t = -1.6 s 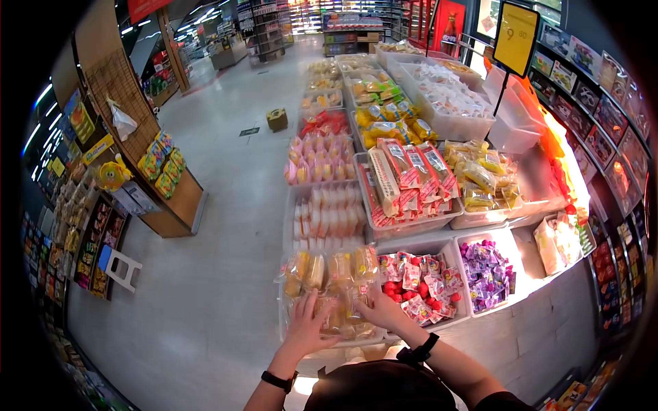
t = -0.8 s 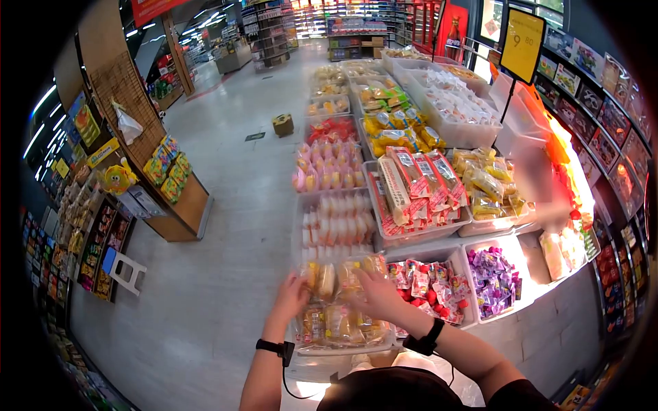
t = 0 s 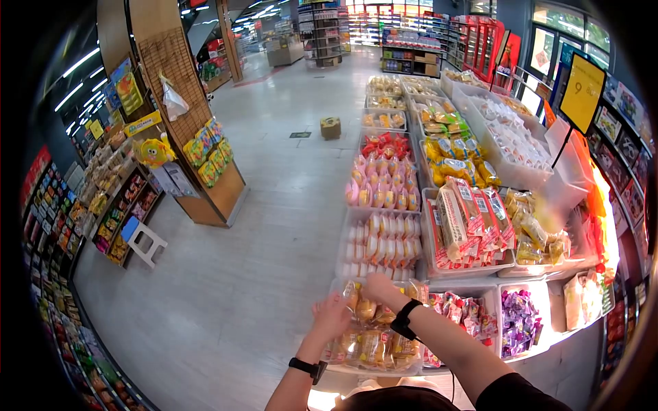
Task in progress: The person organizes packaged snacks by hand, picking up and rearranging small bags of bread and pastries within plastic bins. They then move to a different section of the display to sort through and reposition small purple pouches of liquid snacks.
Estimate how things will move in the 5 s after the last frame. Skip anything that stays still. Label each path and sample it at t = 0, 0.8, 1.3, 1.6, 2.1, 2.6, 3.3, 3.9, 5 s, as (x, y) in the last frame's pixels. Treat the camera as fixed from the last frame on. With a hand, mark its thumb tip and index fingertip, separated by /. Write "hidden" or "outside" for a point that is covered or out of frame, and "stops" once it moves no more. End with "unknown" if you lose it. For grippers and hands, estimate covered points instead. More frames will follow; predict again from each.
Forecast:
clear-wrapped yellow pastry: (352, 296) (367, 300) (372, 301) (372, 301) (372, 301) (372, 301) (372, 301) (372, 301) hidden
left hand: (349, 316)/(350, 303) (354, 306)/(344, 277) (361, 307)/(347, 285) (353, 329)/(350, 306) (443, 364)/(449, 355) (464, 383)/(469, 372) (515, 336)/(517, 322) (528, 313)/(529, 300) (536, 303)/(530, 292)
right hand: (365, 291)/(370, 289) (383, 283)/(384, 283) (405, 294)/(403, 281) (484, 339)/(483, 328) (532, 392)/(532, 386) (545, 374)/(543, 368) (545, 339)/(543, 333) (566, 316)/(562, 314) (559, 308)/(555, 307)

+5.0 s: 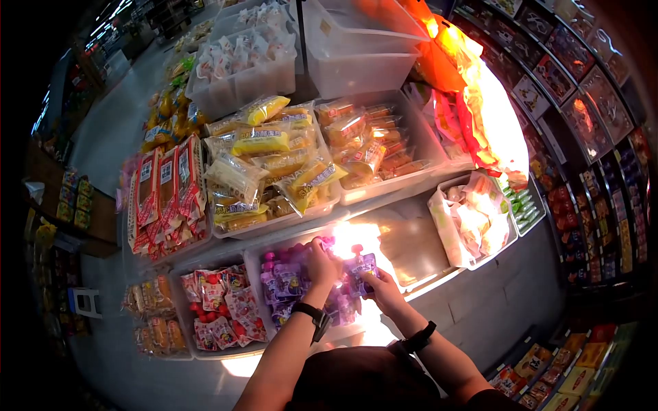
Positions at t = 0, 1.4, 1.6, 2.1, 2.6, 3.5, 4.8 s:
bunch of purple spouted pouches: (361, 272) (334, 286) (354, 299) (381, 292) (378, 289) (362, 292) (406, 279)
left hand: (337, 256)/(320, 242) (318, 279)/(319, 275) (313, 286)/(311, 280) (291, 293)/(277, 270) (313, 286)/(297, 273) (337, 279)/(340, 286) (354, 293)/(334, 279)
right hand: (363, 272)/(359, 270) (352, 269)/(330, 269) (371, 280)/(347, 279) (402, 277)/(376, 273) (397, 275)/(374, 273) (385, 274)/(360, 277) (431, 269)/(399, 262)

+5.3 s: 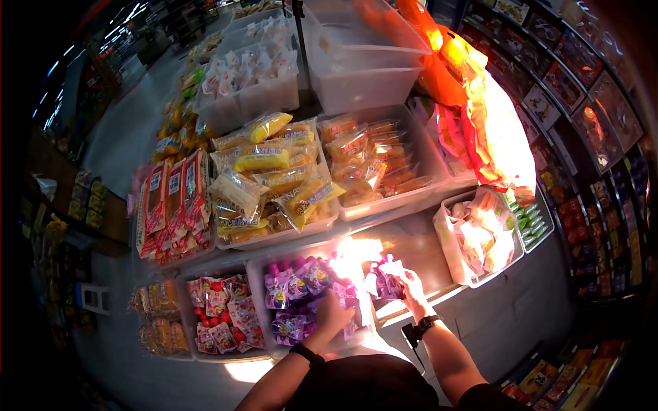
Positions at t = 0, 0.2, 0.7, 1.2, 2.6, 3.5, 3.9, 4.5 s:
few purple spouted pouches: hidden hidden (378, 306) (426, 300) (429, 290) (443, 299) (443, 299) hidden
handful of purple spouted pouches: hidden hidden hidden (343, 312) (347, 306) (361, 310) (411, 276) (401, 283)
left hand: (351, 309)/(335, 296) (349, 311)/(329, 292) (339, 301)/(338, 289) (295, 341)/(292, 317) (357, 318)/(341, 309) (357, 313)/(360, 291) (324, 334)/(315, 314) (320, 328)/(319, 320)
right hand: (398, 272)/(399, 269) (405, 271)/(410, 266) (376, 296)/(371, 283) (375, 289)/(383, 277) (424, 294)/(428, 285) (385, 307)/(390, 274) (407, 277)/(414, 267) (325, 336)/(318, 319)

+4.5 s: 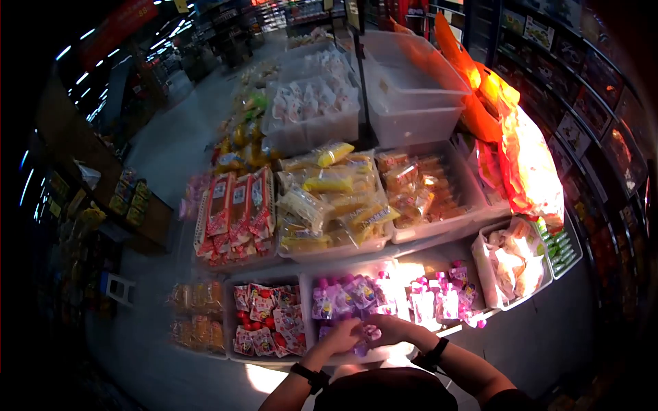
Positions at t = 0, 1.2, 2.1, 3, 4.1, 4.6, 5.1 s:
purple spouted pouch: (370, 332) (451, 305) hidden hidden hidden hidden hidden
bunch of purple spouted pouches: hidden hidden hidden (376, 307) (368, 320) (380, 327) (384, 319)
left hand: (363, 337)/(363, 330) (387, 332)/(380, 324) (387, 328)/(384, 326) (360, 324)/(354, 321) (350, 322)/(348, 316) (335, 338)/(325, 325) (348, 339)/(339, 322)
right hand: (367, 343)/(362, 328) (438, 307)/(447, 298) (469, 319)/(470, 315) (375, 327)/(374, 323) (369, 321)/(361, 313) (385, 313)/(373, 317) (387, 314)/(379, 317)

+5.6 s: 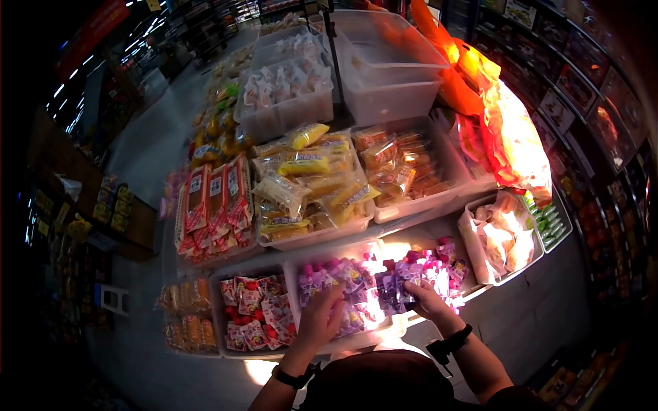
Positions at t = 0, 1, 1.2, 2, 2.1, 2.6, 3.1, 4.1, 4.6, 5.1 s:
bunch of purple spouted pouches: (397, 289) (414, 279) (413, 275) (413, 275) (413, 275) (413, 275) hidden hidden hidden hidden
stack of purple spouted pouches: hidden hidden hidden (378, 290) (387, 290) (385, 295) (401, 290) (405, 283) (405, 293) (410, 285)
left hand: (343, 303)/(342, 286) (328, 309)/(319, 282) (320, 303)/(320, 280) (361, 293)/(350, 270) (360, 292)/(352, 268) (351, 296)/(355, 286) (372, 288)/(355, 273) (365, 288)/(351, 267) (350, 276)/(349, 266) (393, 302)/(398, 284)
right hand: (405, 283)/(397, 280) (409, 290)/(427, 262) (403, 284)/(413, 263) (380, 298)/(372, 296) (386, 300)/(379, 296) (392, 293)/(380, 291) (406, 299)/(400, 283) (410, 287)/(400, 283) (405, 296)/(399, 291) (411, 288)/(397, 286)

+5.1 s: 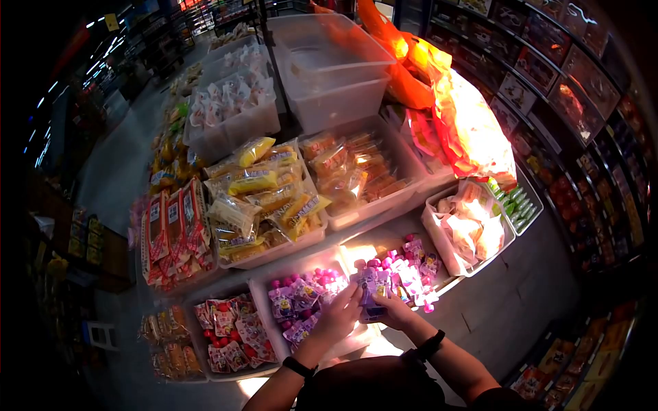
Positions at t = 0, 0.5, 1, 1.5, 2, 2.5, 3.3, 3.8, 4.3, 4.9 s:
stack of purple spouted pouches: (374, 291) (429, 258) (421, 256) (420, 263) stops
bunch of purple spouted pouches: hidden hidden hidden hidden (316, 290) (328, 293) (376, 295) (346, 309) (363, 312) (348, 317)
left hand: (359, 309)/(362, 291) (317, 309)/(303, 284) (312, 315)/(299, 286) (294, 315)/(303, 291) (293, 313)/(282, 298) (299, 302)/(294, 302) (339, 306)/(320, 302) (332, 306)/(333, 296) (319, 325)/(307, 316) (327, 319)/(328, 312)
right hand: (375, 293)/(362, 292) (432, 264)/(434, 255) (418, 267)/(439, 247) (326, 307)/(321, 285) (302, 304)/(312, 282) (324, 294)/(319, 291) (378, 290)/(366, 287) (353, 301)/(341, 299) (371, 307)/(353, 305) (352, 317)/(346, 305)

